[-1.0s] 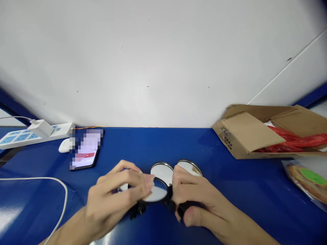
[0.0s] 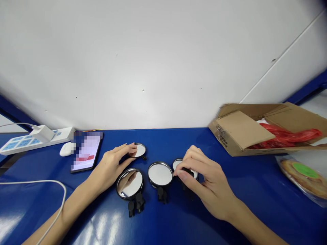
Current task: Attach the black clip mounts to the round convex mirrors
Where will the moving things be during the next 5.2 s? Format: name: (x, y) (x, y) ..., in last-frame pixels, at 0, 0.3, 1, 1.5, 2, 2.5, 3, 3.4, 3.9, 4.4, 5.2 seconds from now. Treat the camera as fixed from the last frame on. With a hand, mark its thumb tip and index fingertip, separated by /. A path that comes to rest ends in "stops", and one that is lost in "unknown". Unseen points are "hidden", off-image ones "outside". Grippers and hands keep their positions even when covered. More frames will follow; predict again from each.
round convex mirror: (136, 150) (139, 150) (141, 143) (140, 141) (142, 139) (141, 140) stops
black clip mount: (187, 171) (186, 171) (186, 170) (186, 168) (185, 170) (185, 171) (183, 165) (179, 156) (164, 156) (153, 156) (154, 156)
black clip mount: (139, 198) (139, 198) (139, 198) (139, 198) (139, 198) (139, 198) (139, 198) (139, 198) (139, 198) (139, 198) (146, 194)
left hand: (137, 157)/(138, 156) (137, 161)/(142, 154) (140, 168)/(148, 151) (141, 165)/(148, 153) (142, 163)/(148, 151) (141, 164)/(147, 152) (137, 163)/(146, 151) (139, 166)/(144, 154) (139, 167)/(143, 157) (124, 212)/(142, 166) (130, 204)/(146, 161)
right hand: (179, 169)/(179, 178) (178, 169)/(180, 179) (180, 167)/(180, 177) (181, 167)/(181, 178) (178, 169)/(180, 178) (177, 169)/(179, 179) (177, 165)/(169, 161) (175, 157)/(168, 149) (153, 153)/(151, 155) (151, 152)/(152, 155) (176, 159)/(170, 164)

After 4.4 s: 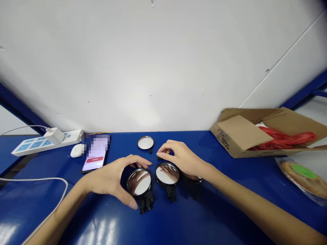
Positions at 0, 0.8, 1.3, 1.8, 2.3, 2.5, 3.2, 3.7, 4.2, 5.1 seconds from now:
round convex mirror: (139, 182) (143, 181) (143, 181) (141, 179) (151, 179) (151, 176) (151, 181) (153, 183) (133, 159) (134, 161)
black clip mount: (149, 195) (155, 193) (154, 193) (154, 189) (171, 182) (170, 183) (166, 193) (171, 198) (186, 149) (166, 152)
left hand: (136, 209)/(151, 166) (140, 202)/(154, 162) (139, 203)/(153, 167) (137, 200)/(151, 159) (157, 189)/(164, 162) (157, 185)/(164, 164) (151, 182)/(168, 183) (150, 188)/(173, 184) (138, 162)/(149, 151) (138, 164)/(148, 152)
right hand: (158, 153)/(158, 156) (183, 159)/(177, 164) (186, 152)/(182, 158) (184, 155)/(180, 163) (168, 184)/(168, 182) (167, 183)/(168, 183) (165, 194)/(167, 193) (170, 198)/(171, 197) (184, 149)/(180, 147) (158, 150)/(159, 152)

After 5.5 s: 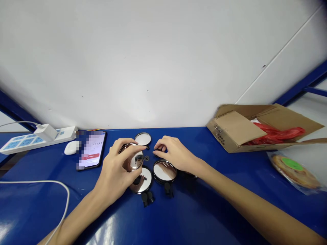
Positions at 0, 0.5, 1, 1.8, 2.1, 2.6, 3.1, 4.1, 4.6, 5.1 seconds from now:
round convex mirror: (131, 158) (131, 158) (135, 148) (159, 135) stops
left hand: (136, 161)/(145, 149) (133, 162)/(144, 147) (138, 157)/(139, 135) (137, 154)/(133, 136) (141, 156)/(142, 141) (141, 156)/(146, 144) (143, 156)/(147, 145) (143, 156)/(147, 145) (141, 156)/(145, 141) (144, 212)/(154, 164)
right hand: (155, 151)/(155, 152) (151, 160)/(148, 158) (148, 152)/(150, 152) (161, 142)/(166, 145) (160, 143)/(164, 147) (160, 144)/(164, 148) (160, 142)/(164, 146) (162, 143)/(161, 141) (161, 142)/(159, 139) (177, 141)/(174, 141)

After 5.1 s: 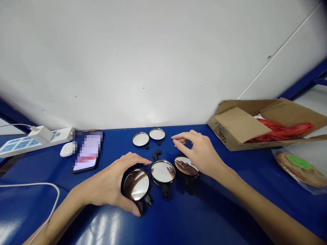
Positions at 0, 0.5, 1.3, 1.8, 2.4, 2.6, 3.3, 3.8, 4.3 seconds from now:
round convex mirror: (136, 184) (136, 183) (138, 166) (137, 171) (137, 175) (110, 149) (124, 152) stops
black clip mount: (140, 206) (139, 203) (157, 175) (155, 177) (156, 187) (188, 149) (172, 147) (170, 149) (169, 149)
left hand: (141, 216)/(151, 165) (132, 203)/(149, 169) (144, 169)/(150, 146) (143, 173)/(154, 160) (138, 176)/(157, 176) (121, 153)/(131, 145) (137, 155)/(129, 139) (136, 157)/(128, 136) (135, 158)/(126, 137)
right hand: (176, 140)/(172, 140) (180, 141)/(175, 141) (155, 173)/(156, 171) (158, 179)/(154, 171) (161, 188)/(155, 186) (183, 153)/(176, 149) (168, 149)/(168, 150) (167, 151)/(166, 151) (166, 151)/(166, 152)

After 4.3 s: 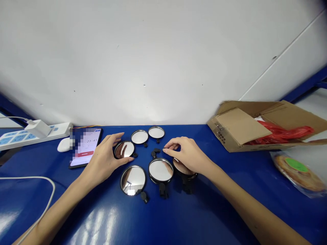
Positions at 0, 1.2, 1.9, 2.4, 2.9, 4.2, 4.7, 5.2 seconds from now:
round convex mirror: (133, 181) (133, 181) (133, 181) (133, 181) (131, 182) (134, 175) (132, 177) (116, 155)
black clip mount: (168, 148) (162, 152) stops
black clip mount: (144, 197) (144, 197) (144, 197) (144, 197) (142, 198) (151, 179) (151, 185) (181, 137)
left hand: (133, 155)/(125, 134) (132, 154)/(124, 134) (133, 153)/(120, 127) (142, 193)/(147, 151) (125, 193)/(145, 165) (135, 176)/(152, 160) (135, 182)/(160, 167) (129, 152)/(134, 137)
right hand: (165, 150)/(164, 151) (170, 146)/(167, 150) (172, 144)/(168, 148) (163, 160)/(164, 159) (169, 151)/(168, 157) (149, 176)/(153, 174) (147, 186)/(157, 186) (178, 137)/(175, 134)

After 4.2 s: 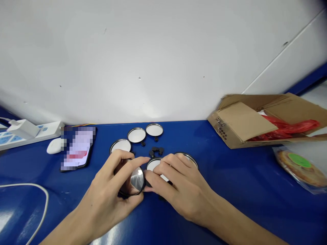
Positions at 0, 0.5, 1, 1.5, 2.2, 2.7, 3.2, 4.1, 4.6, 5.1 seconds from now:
round convex mirror: (130, 178) (128, 181) (110, 157) (117, 156) (120, 160) (131, 169) (132, 166) (156, 128) stops
black clip mount: (148, 182) (148, 189) (180, 135) (170, 144) (164, 152) stops
left hand: (131, 179)/(148, 162) (131, 186)/(158, 170) (123, 153)/(129, 137) (131, 155)/(128, 140) (131, 156)/(131, 140) (136, 170)/(144, 150) (137, 169)/(143, 143) (133, 160)/(129, 133) (133, 161)/(131, 135) (133, 162)/(131, 137)
right hand: (146, 181)/(150, 177) (143, 192)/(155, 191) (178, 136)/(174, 131) (166, 144)/(167, 145) (168, 144)/(167, 151) (149, 175)/(149, 172) (151, 169)/(152, 170) (158, 134)/(163, 138) (154, 136)/(160, 140) (156, 135)/(161, 141)

